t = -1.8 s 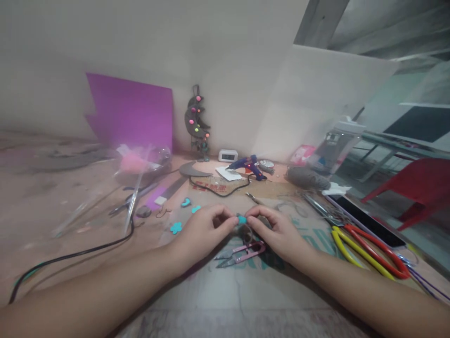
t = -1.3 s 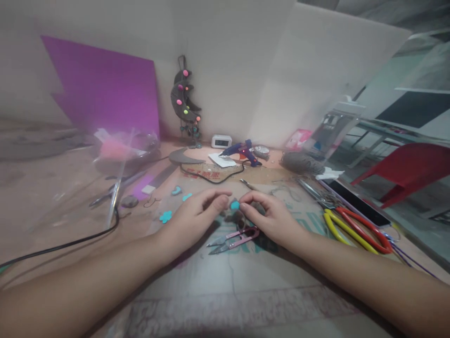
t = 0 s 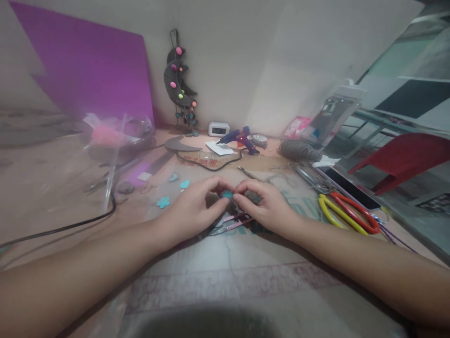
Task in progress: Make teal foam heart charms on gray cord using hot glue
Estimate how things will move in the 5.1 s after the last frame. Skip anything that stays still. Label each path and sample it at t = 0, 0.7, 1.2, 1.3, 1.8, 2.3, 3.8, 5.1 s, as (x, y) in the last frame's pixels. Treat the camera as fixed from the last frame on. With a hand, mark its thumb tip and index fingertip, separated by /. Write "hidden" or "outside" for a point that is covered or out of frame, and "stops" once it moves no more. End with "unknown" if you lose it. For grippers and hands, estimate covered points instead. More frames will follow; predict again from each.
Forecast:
teal foam heart with gray cord: (228, 195) (231, 189) (232, 190) (232, 191) (230, 185) (231, 190) (231, 192) (233, 186)
left hand: (226, 198)/(236, 193) (218, 176)/(218, 189) (229, 192)/(228, 194) (229, 191)/(227, 198) (226, 187)/(223, 195) (227, 191)/(224, 199) (228, 195)/(228, 196) (228, 193)/(226, 186)

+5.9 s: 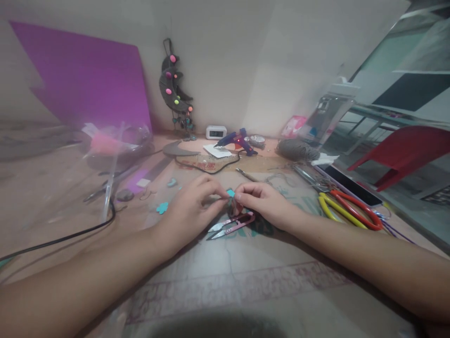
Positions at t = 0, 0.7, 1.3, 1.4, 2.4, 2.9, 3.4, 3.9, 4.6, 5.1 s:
teal foam heart with gray cord: (231, 193) (230, 192) (228, 189) (228, 189) (227, 187) (228, 185) (228, 186) (227, 186) (219, 176) (218, 175)
blue hot glue gun: (236, 139) (236, 139) (236, 139) (236, 139) (236, 139) (236, 139) (235, 139) (251, 133) (271, 183) (267, 191)
left hand: (223, 199)/(226, 200) (227, 197)/(224, 202) (224, 194)/(221, 200) (224, 193)/(221, 201) (223, 189)/(222, 197) (224, 188)/(221, 196) (224, 189)/(223, 197) (225, 187)/(221, 196) (215, 179)/(212, 189) (215, 178)/(212, 188)
right hand: (231, 196)/(237, 207) (235, 191)/(238, 201) (229, 201)/(231, 207) (232, 197)/(231, 201) (241, 184)/(237, 184) (254, 157)/(253, 150) (233, 150)/(236, 149) (244, 143)/(247, 149) (257, 191)/(256, 186) (252, 200)/(257, 197)

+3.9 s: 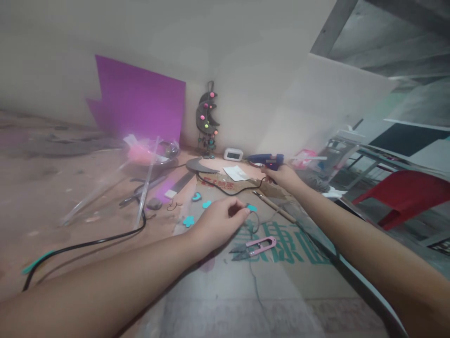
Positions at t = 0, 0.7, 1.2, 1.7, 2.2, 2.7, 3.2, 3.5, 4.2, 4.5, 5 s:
teal foam heart with gray cord: (252, 208) (243, 198) stops
blue hot glue gun: (269, 161) (295, 211) (290, 218) stops
left hand: (251, 210)/(245, 218) (240, 200)/(235, 209) stops
right hand: (262, 169)/(263, 174) (280, 217)/(277, 211) (275, 225)/(278, 223) (273, 224)/(277, 223) (272, 223)/(277, 222) (273, 222)/(278, 222) stops

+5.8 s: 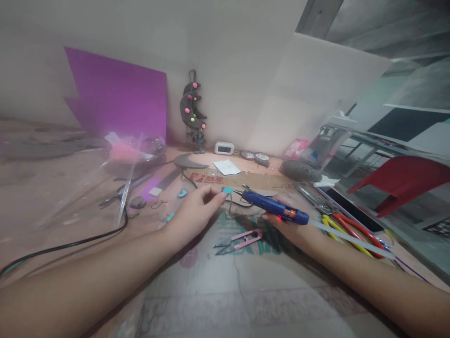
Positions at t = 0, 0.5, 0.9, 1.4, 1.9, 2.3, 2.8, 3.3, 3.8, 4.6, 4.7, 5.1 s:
teal foam heart with gray cord: (228, 191) (228, 191) (228, 192) (229, 193) (229, 194) (229, 195) (230, 198) (232, 199) (234, 199) (231, 194) (231, 195) (230, 191)
blue hot glue gun: (274, 207) (275, 208) (275, 208) (275, 208) (276, 209) (275, 209) (274, 211) (273, 211) (284, 212) (254, 154) (248, 154) (247, 158)
right hand: (261, 211)/(270, 214) (262, 211)/(271, 214) (262, 211)/(272, 215) (262, 212)/(271, 216) (261, 211)/(272, 215) (262, 212)/(272, 215) (259, 213)/(268, 216) (259, 215)/(266, 216) (267, 215)/(270, 215) (251, 160)/(253, 161) (245, 162)/(249, 162) (259, 159)/(259, 158)

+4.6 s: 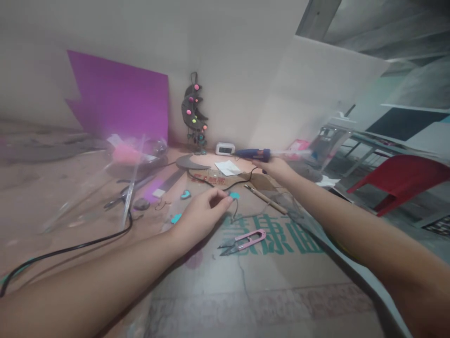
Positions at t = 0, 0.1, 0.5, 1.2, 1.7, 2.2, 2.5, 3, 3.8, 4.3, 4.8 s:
teal foam heart with gray cord: (234, 195) (235, 196) (232, 191) (234, 192) (235, 193) (236, 195) (238, 201) (242, 210) (246, 218) (239, 199) (238, 199)
left hand: (232, 198)/(229, 206) (232, 197)/(228, 206) (229, 194)/(226, 203) (232, 195)/(229, 204) (232, 197)/(230, 204) (233, 198)/(229, 207) (236, 202)/(229, 211) (236, 212)/(234, 218) (240, 218)/(236, 226) (238, 201)/(232, 212) (237, 202)/(232, 211)
right hand: (253, 161)/(254, 161) (247, 162)/(250, 163) (260, 160)/(261, 159) (241, 206)/(240, 209) (233, 216)/(231, 208) (251, 194)/(247, 190) (251, 198)/(254, 193) (251, 199)/(248, 198) (249, 203)/(243, 201) (245, 199)/(242, 201) (242, 201)/(240, 202)

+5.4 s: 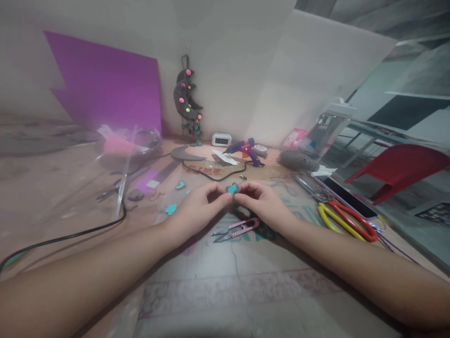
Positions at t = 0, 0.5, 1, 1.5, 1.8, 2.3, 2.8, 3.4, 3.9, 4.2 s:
teal foam heart with gray cord: (233, 189) (232, 191) (231, 199) (232, 196) (233, 194) (234, 190) (234, 191) (234, 196) stops
left hand: (232, 194)/(226, 202) (234, 196)/(224, 205) (231, 198)/(237, 188) (234, 205)/(240, 187) (230, 195)/(235, 195) (232, 194)/(236, 187) (233, 196)/(232, 201) (232, 199)/(233, 206) (233, 196)/(235, 195) (233, 198)/(232, 200)

